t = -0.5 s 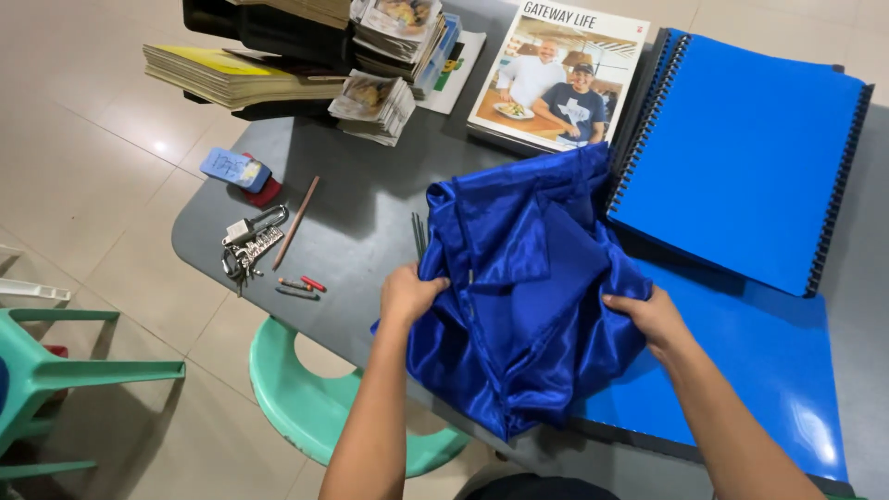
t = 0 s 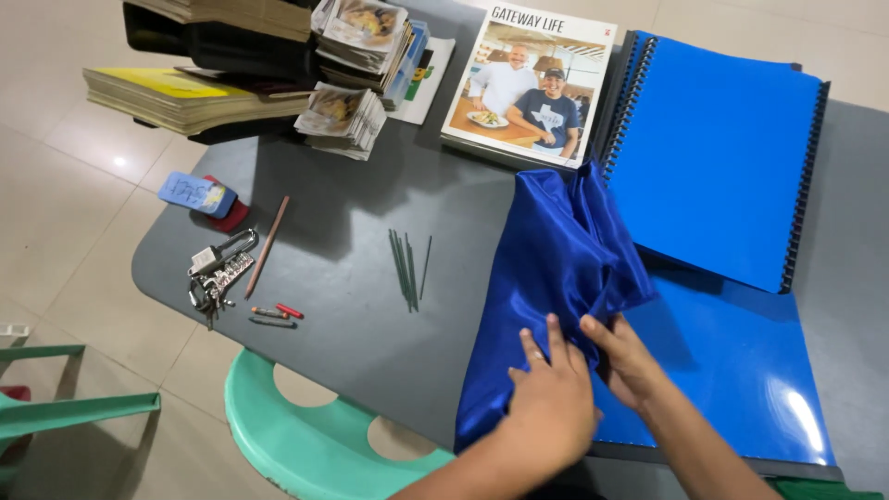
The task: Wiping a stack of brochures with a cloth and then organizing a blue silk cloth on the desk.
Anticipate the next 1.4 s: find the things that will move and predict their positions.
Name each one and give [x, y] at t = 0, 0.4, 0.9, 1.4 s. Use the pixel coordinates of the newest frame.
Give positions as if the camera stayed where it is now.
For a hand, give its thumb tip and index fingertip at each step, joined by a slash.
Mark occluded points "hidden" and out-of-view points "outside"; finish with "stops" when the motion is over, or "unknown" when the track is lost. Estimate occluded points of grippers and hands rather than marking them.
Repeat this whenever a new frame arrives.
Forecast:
blue silk cloth: [553, 285] [547, 298] [500, 299] [500, 306]
left hand: [593, 408]/[567, 337] [488, 343]/[493, 308] [476, 335]/[472, 326] [419, 334]/[355, 297]
right hand: [585, 323]/[580, 299] [605, 308]/[626, 284] [624, 298]/[676, 274] [568, 330]/[632, 267]

